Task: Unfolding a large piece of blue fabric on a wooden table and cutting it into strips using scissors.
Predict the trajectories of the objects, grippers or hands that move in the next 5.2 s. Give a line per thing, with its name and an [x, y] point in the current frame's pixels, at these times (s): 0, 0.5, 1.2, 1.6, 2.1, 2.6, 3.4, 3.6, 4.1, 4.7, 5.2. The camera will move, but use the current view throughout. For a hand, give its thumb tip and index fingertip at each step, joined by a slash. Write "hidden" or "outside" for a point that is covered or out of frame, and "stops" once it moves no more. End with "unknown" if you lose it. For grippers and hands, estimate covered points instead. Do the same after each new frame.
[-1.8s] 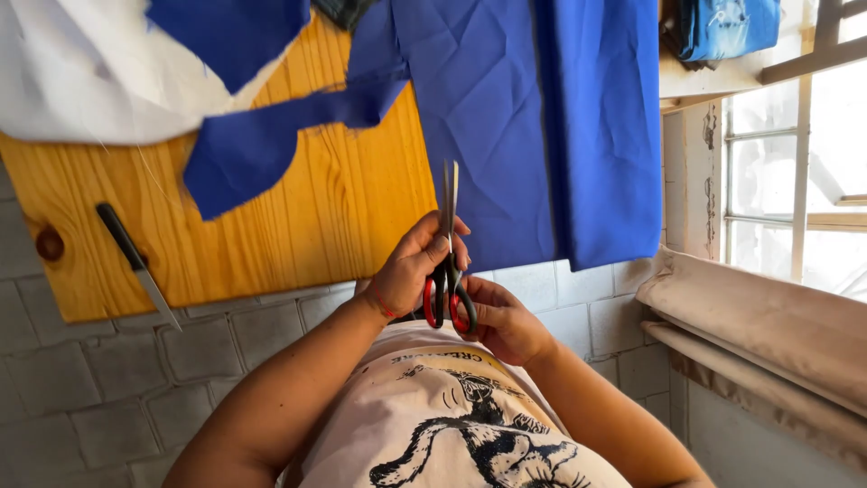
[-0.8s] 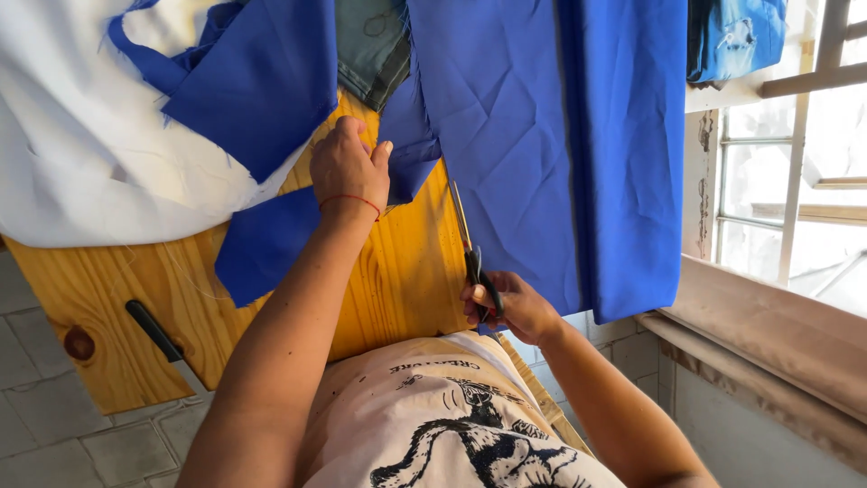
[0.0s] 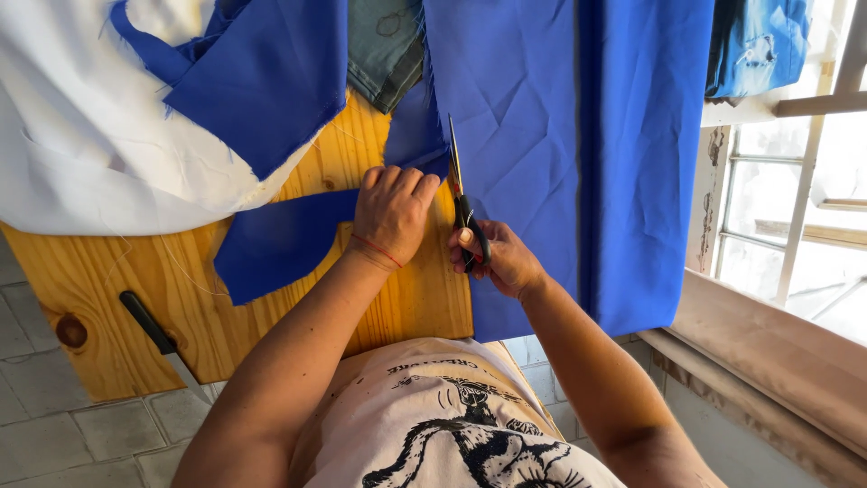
scissors with black and red handles: [461, 201] [460, 192] [464, 191] [464, 190] [462, 187] [461, 189] [460, 189] [461, 187] [461, 180] [460, 179] [459, 169]
blue fabric offcut strip: [309, 230] [309, 239] [298, 237] [291, 239] [297, 243] stops
left hand: [428, 188]/[427, 189] [443, 197]/[428, 182] [417, 120]/[409, 88] [432, 109]/[415, 107] [428, 155]/[395, 169] [406, 170]/[395, 177] [424, 172]/[407, 187] [425, 167]/[407, 175] [427, 181]/[400, 196] [422, 184]/[399, 196] [419, 186]/[399, 196]
right hand: [456, 228]/[450, 243] [452, 219]/[450, 237] [459, 220]/[457, 235] [459, 222]/[457, 236] [458, 217]/[453, 234] [458, 216]/[455, 236] [457, 218]/[457, 237] [457, 216]/[456, 235] [457, 204]/[453, 226] [454, 206]/[455, 227] [452, 194]/[451, 216]

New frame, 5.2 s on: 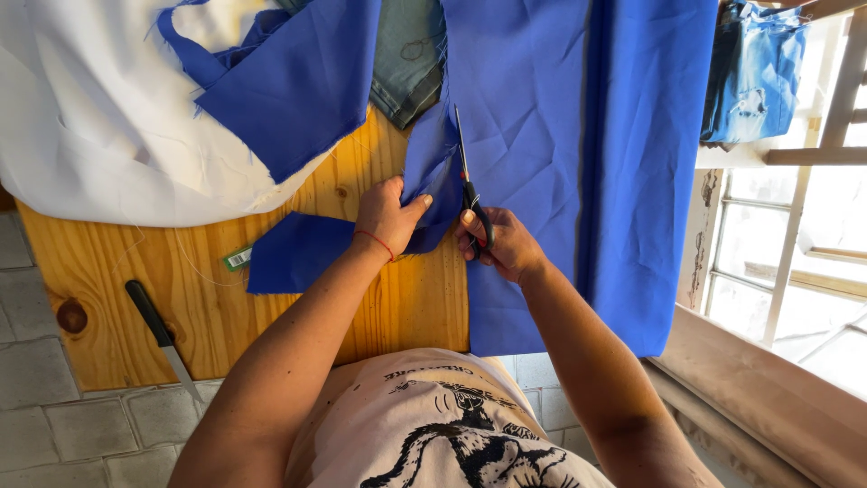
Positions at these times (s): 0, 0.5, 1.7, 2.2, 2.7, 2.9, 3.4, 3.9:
scissors with black and red handles: [467, 186] [467, 177] [465, 182] [464, 174] [464, 169] [465, 160] [463, 155] [465, 146]
right hand: [460, 208]/[457, 230] [461, 200]/[455, 224] [460, 204]/[454, 228] [459, 196]/[453, 221] [457, 191]/[453, 216] [458, 182]/[453, 208] [456, 178]/[452, 204] [458, 168]/[455, 195]

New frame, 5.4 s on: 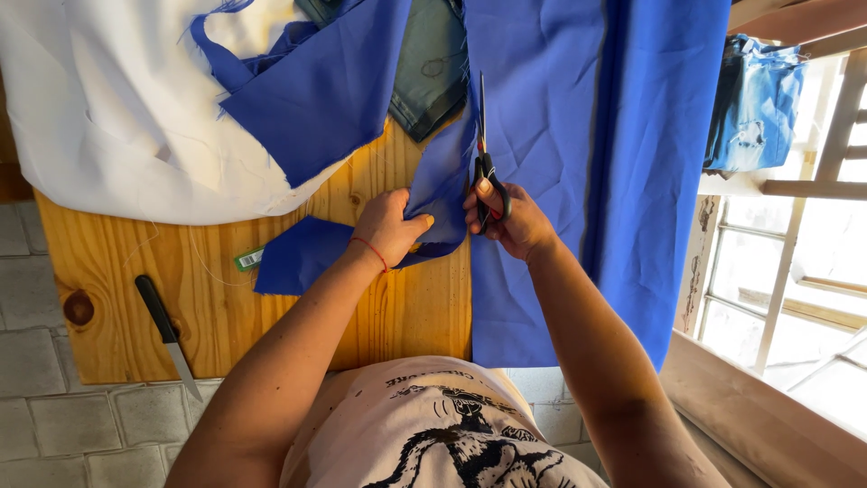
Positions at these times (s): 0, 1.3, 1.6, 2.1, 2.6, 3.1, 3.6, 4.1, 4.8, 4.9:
scissors with black and red handles: [484, 155] [477, 142] [479, 138] [478, 130] [479, 118] [477, 113] [477, 108] [478, 104] [480, 113] [483, 120]
right hand: [478, 177]/[469, 202] [468, 161]/[464, 189] [466, 156]/[463, 184] [465, 150]/[463, 178] [467, 136]/[464, 165] [465, 132]/[464, 163] [463, 125]/[461, 158] [466, 119]/[461, 153] [469, 133]/[466, 162] [472, 139]/[465, 169]

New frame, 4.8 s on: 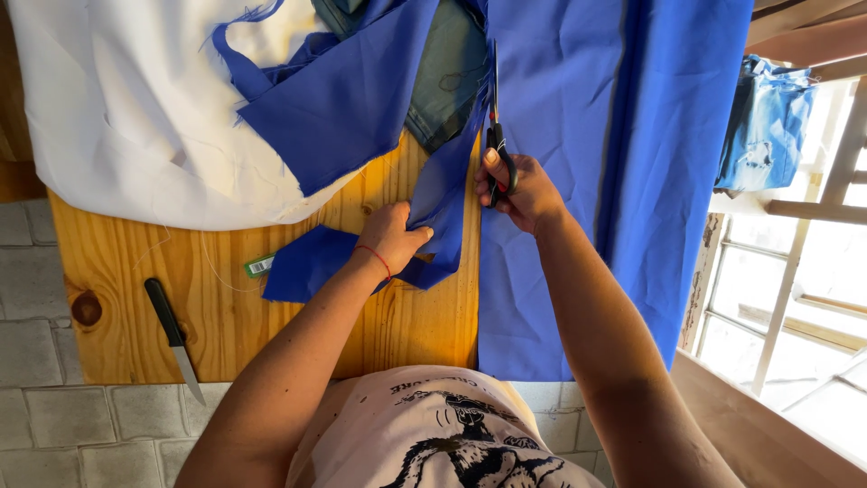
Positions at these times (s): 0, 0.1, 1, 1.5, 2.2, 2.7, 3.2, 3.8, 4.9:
scissors with black and red handles: [494, 126] [496, 133] [328, 116] [337, 141] stops
large blue fabric: [595, 188] [595, 188] [595, 188] [595, 188] [600, 266] [598, 265] [598, 286] [602, 287] [604, 221]
blue fabric offcut strip: [317, 258] [317, 257] [337, 263] stops
left hand: [428, 229]/[410, 232] [427, 227]/[409, 231] [373, 302]/[372, 290] [439, 333]/[438, 319] [500, 339]/[479, 341] [512, 369]/[482, 360] [496, 399]/[486, 358] [467, 371]/[506, 361] [505, 299]/[512, 305]
right hand: [484, 148]/[480, 176] [487, 154]/[479, 183] [344, 164]/[364, 150] [565, 293]/[578, 270] [644, 351]/[663, 343] [644, 359]/[644, 354] [646, 394]/[649, 361] [682, 375]/[658, 374] [671, 348]/[658, 334]

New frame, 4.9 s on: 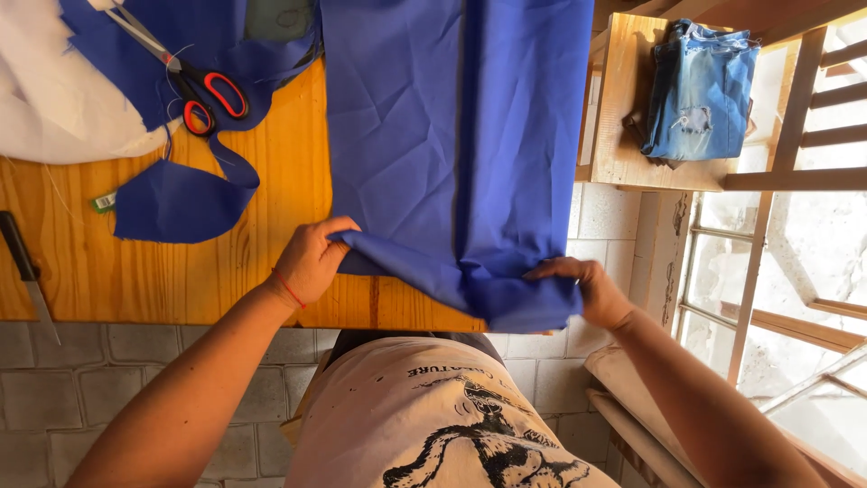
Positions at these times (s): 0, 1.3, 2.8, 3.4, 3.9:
large blue fabric: [455, 156] [461, 86] [437, 178] [452, 150] [452, 150]
left hand: [353, 237]/[361, 244] [359, 162]/[323, 153] [346, 293]/[330, 303] [300, 290]/[281, 285] [48, 85]/[15, 58]
right hand: [538, 295]/[521, 279] [552, 148]/[582, 156] [530, 300]/[543, 319] [458, 303]/[488, 253] [397, 230]/[427, 183]

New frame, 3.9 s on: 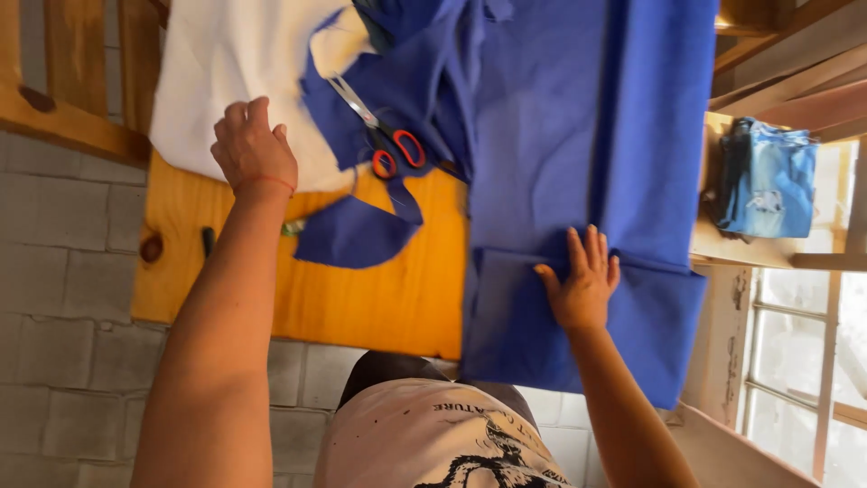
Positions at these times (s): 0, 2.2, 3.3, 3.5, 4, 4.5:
large blue fabric: [583, 190] [557, 164] [552, 195] [553, 186] [552, 189] [545, 194]
left hand: [280, 128]/[267, 106] outside [248, 137]/[228, 135] [291, 79]/[302, 60] [377, 78]/[364, 76] [336, 116]/[327, 110]
right hand: [532, 272]/[567, 233] [513, 165]/[550, 135] [520, 162]/[551, 136] stops

